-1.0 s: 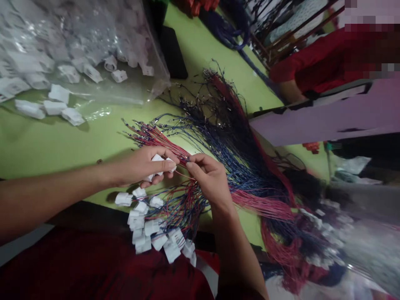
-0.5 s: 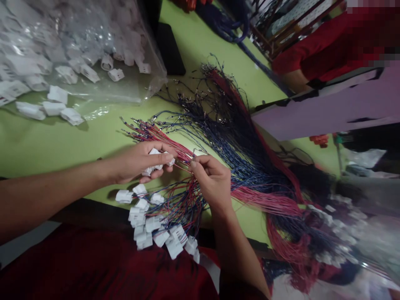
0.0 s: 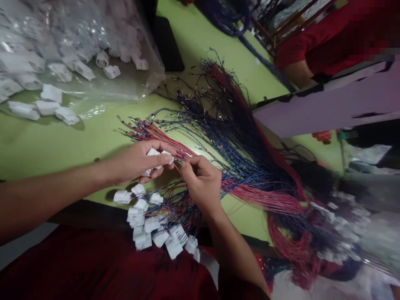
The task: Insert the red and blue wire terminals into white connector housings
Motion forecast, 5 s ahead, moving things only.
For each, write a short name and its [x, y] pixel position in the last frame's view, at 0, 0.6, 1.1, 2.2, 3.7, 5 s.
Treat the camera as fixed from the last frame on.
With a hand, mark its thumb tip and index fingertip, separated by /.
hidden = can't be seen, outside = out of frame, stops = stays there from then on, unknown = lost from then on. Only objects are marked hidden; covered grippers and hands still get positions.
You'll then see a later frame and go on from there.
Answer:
left hand: [172, 157]/[172, 156] [173, 162]/[172, 161] [173, 163]/[174, 161] [174, 166]/[173, 167] [173, 160]/[179, 155] [174, 153]/[171, 159]
right hand: [184, 161]/[182, 168] [179, 164]/[178, 172] [187, 162]/[184, 169] [177, 173]/[176, 180] [186, 165]/[182, 170] [205, 141]/[200, 141]

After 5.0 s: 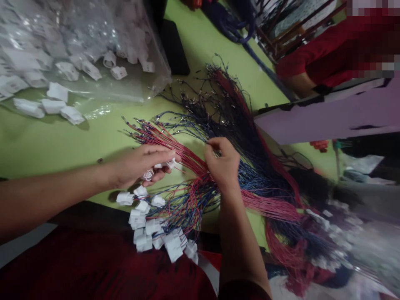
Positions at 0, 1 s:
blue wire with terminal: [209, 145] [191, 165]
right hand: [208, 145]/[204, 145] [192, 166]/[189, 166]

